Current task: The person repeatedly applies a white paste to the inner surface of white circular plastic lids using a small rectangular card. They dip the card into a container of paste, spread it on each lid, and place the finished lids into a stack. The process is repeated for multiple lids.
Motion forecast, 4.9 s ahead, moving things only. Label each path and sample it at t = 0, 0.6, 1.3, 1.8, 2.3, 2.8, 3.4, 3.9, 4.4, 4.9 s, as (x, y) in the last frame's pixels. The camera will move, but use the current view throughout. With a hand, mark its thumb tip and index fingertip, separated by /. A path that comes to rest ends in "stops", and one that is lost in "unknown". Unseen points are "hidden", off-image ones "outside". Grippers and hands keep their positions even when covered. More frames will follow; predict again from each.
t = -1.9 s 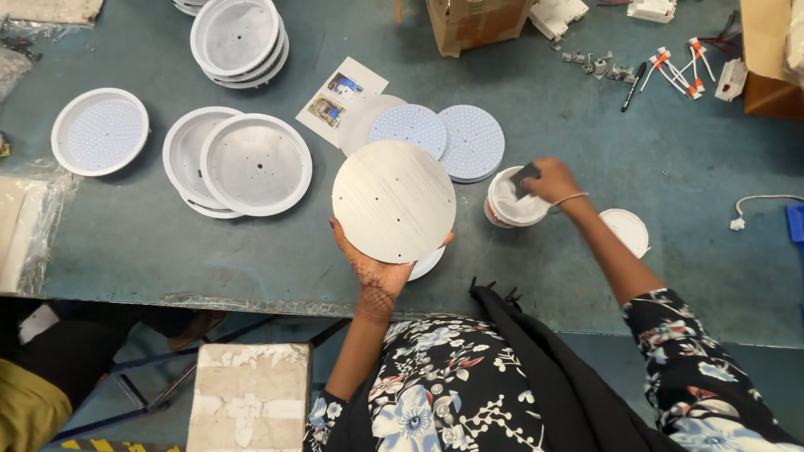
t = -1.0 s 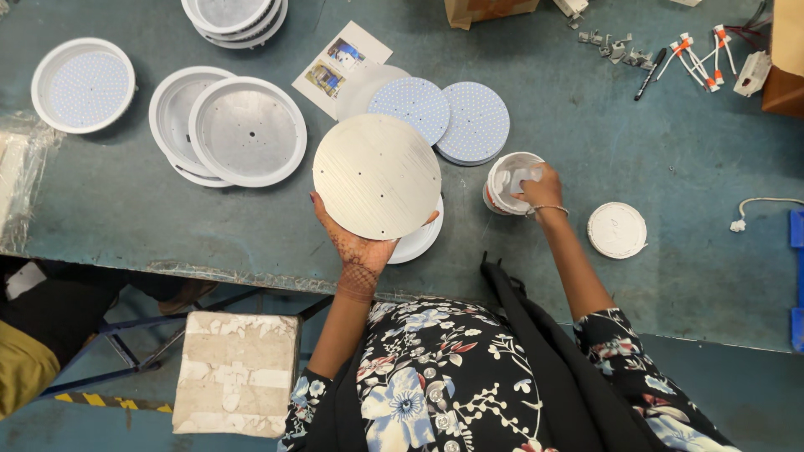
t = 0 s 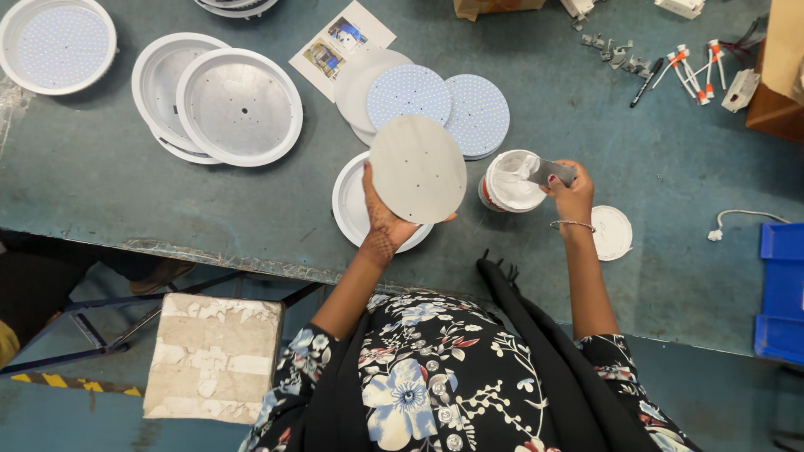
round LED board with metal back: (418, 169) (419, 168) (413, 158) (431, 150) (443, 155) (446, 153) (447, 148) (443, 153) (438, 153) (421, 158)
small rectangular scraper card: (551, 175) (438, 142) (473, 111) (474, 98) (491, 95) (495, 94) (495, 93) (489, 96) (475, 107) (455, 115)
left hand: (362, 163)/(410, 149) (376, 156)/(418, 142) (379, 154)/(411, 138) (410, 154)/(429, 130) (432, 158)/(447, 131) (438, 157)/(451, 128) (444, 152)/(453, 120) (441, 158)/(448, 123) (427, 151)/(445, 121) (413, 156)/(428, 120)
right hand: (551, 176)/(554, 164) (438, 154)/(434, 127) (475, 115)/(472, 111) (468, 102)/(464, 95) (485, 101)/(482, 95) (486, 102)/(485, 92) (485, 101)/(486, 90) (478, 102)/(480, 90) (465, 114)/(465, 102) (444, 123)/(447, 111)

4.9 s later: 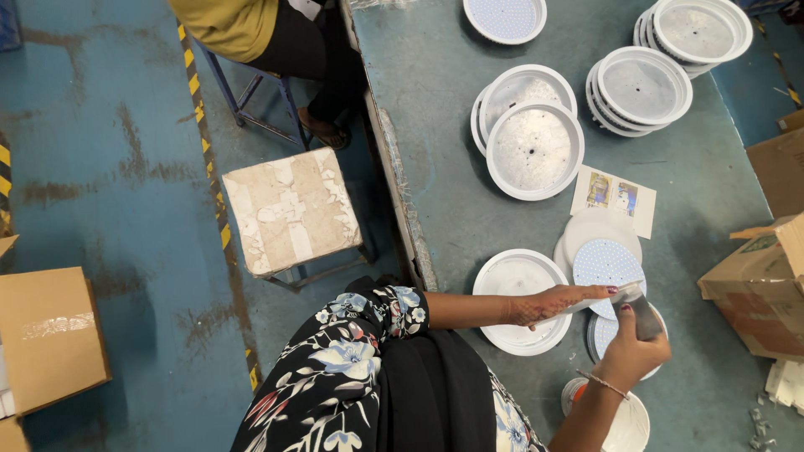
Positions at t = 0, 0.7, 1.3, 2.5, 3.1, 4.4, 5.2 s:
round LED board with metal back: (588, 301) (582, 294) (574, 240) (632, 259) (607, 253) (567, 239) (567, 255)
small rectangular scraper card: (638, 314) (647, 312) (630, 281) (661, 288) (650, 275) (556, 261) (544, 285)
left hand: (597, 295)/(617, 293) (589, 283)/(608, 280) (571, 219)/(578, 228) (618, 276)/(627, 265) (597, 259)/(610, 257) (573, 205)/(579, 229) (576, 204)/(596, 239)
right hand: (627, 308)/(636, 306) (635, 307)/(641, 300) (622, 279)/(629, 279) (638, 274)/(649, 267) (633, 274)/(651, 282) (554, 259)/(566, 243) (545, 285)/(551, 263)

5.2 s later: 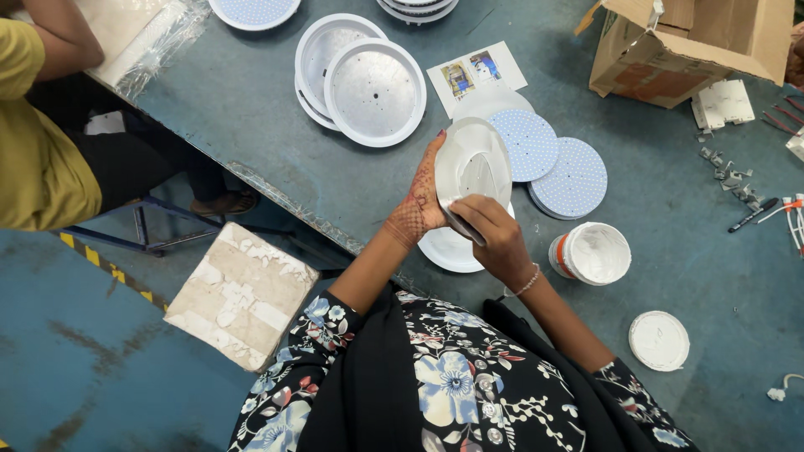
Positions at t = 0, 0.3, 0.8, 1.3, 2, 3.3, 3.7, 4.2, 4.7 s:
round LED board with metal back: (474, 176) (467, 164) (462, 151) (463, 134) (466, 144) hidden hidden hidden hidden
small rectangular scraper card: (466, 226) (519, 203) (496, 188) (488, 185) (495, 189) (516, 185) (500, 195) (525, 159) (546, 147)
left hand: (440, 132)/(485, 141) (422, 123)/(472, 132) (423, 122)/(464, 119) (451, 152)/(454, 126) (436, 148)/(462, 135) unknown
right hand: (469, 223)/(454, 206) (511, 205)/(503, 187) (493, 189)/(489, 173) (475, 191)/(484, 184) (479, 192)/(479, 179) (512, 186)/(507, 168) (501, 201)/(497, 185) (523, 160)/(515, 142) (531, 148)/(538, 155)

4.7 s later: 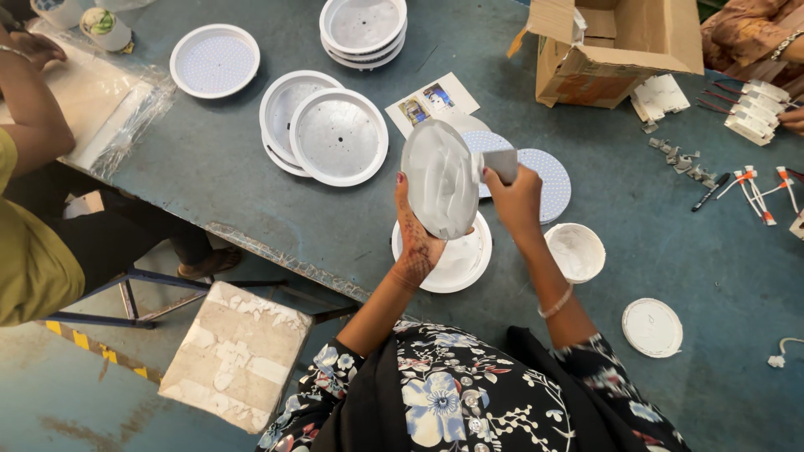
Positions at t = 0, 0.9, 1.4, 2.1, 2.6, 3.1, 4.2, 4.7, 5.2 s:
round LED board with metal back: hidden hidden (453, 199) (440, 186) (432, 185) (436, 180) (439, 170) (439, 171) (417, 188)
small rectangular scraper card: (499, 166) (466, 165) (468, 194) (471, 218) (470, 203) (461, 220) (472, 215) (445, 183) (502, 219)
right hand: (485, 169)/(494, 174) (458, 168)/(454, 154) (463, 191)/(455, 179) (475, 226)/(465, 211) (472, 212)/(461, 197) (468, 227)/(450, 211) (486, 234)/(474, 213) (455, 199)/(447, 178) (508, 227)/(505, 228)

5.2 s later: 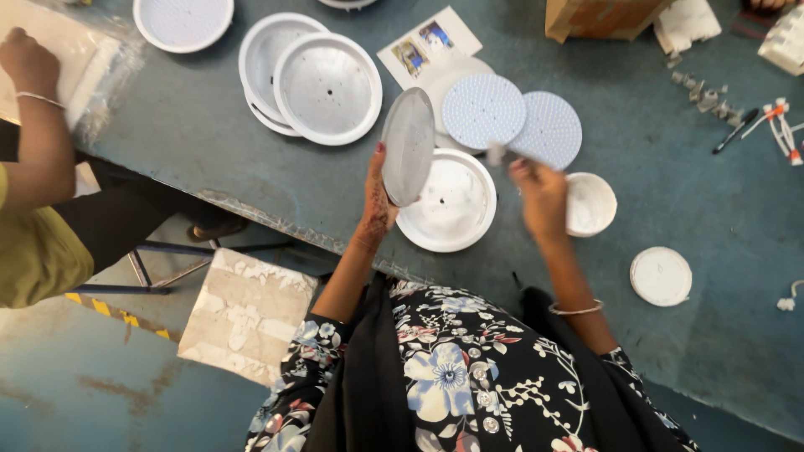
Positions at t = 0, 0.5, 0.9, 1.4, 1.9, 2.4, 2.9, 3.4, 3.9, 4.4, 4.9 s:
round LED board with metal back: (408, 147) (454, 199) (448, 202) (263, 222) (218, 122) (269, 128) stops
small rectangular scraper card: (509, 157) (581, 199) (617, 208) (654, 217) (683, 263) (592, 264) (591, 261) (604, 246) (623, 252) (491, 213) (473, 238)
white round lid housing: (443, 200) (443, 200) (449, 204) (268, 223) (212, 124) (264, 127) stops
white round lid housing: (328, 88) (328, 88) (328, 88) (328, 88) (328, 88) (385, 140) (429, 157) (496, 211) (512, 209) (494, 202) (484, 196)
left hand: (379, 152)/(399, 146) (462, 255)/(464, 224) (414, 186)/(407, 183) (242, 246)/(247, 257) (196, 168)/(167, 183) (311, 134)/(303, 133) (335, 152)/(330, 170) (424, 210)/(420, 219) (440, 198)/(432, 198) (441, 192)/(440, 189) (443, 192)/(442, 175)
right hand: (516, 166)/(513, 167) (592, 200)/(581, 195) (624, 209)/(614, 205) (660, 222)/(659, 216) (683, 268)/(680, 259) (596, 275)/(594, 267) (589, 270)/(591, 258) (594, 254)/(606, 245) (618, 250)/(622, 247) (494, 223)/(495, 217) (475, 252)/(475, 238)

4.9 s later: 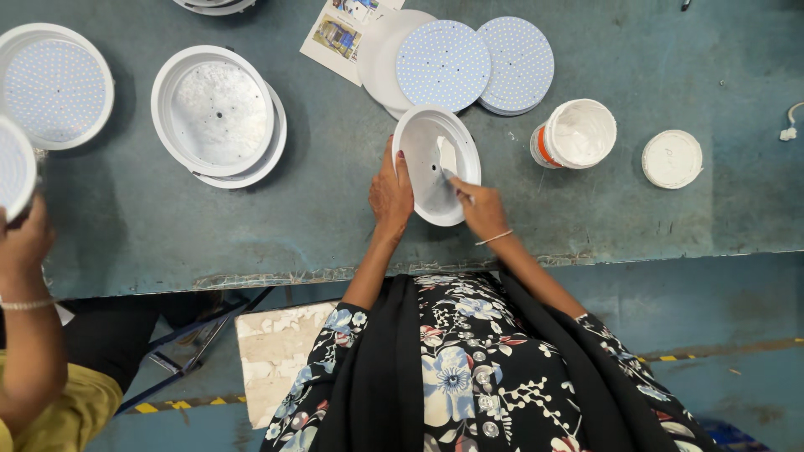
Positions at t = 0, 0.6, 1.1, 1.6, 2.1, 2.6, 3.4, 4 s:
small rectangular scraper card: (452, 180) (469, 128) (442, 135) (434, 202) (465, 167) (442, 193) (462, 180) (467, 157)
left hand: (399, 154)/(391, 134) (421, 153)/(411, 126) (416, 138)/(414, 114) (391, 127)/(394, 113) (399, 127)/(399, 114) (418, 145)/(410, 122) (408, 148)/(400, 124) (407, 149)/(397, 126)
right hand: (461, 193)/(454, 179) (461, 130)/(470, 131) (436, 141)/(429, 126) (452, 210)/(425, 199) (472, 175)/(462, 163) (440, 199)/(440, 186) (461, 183)/(456, 171) (465, 166)/(471, 167)

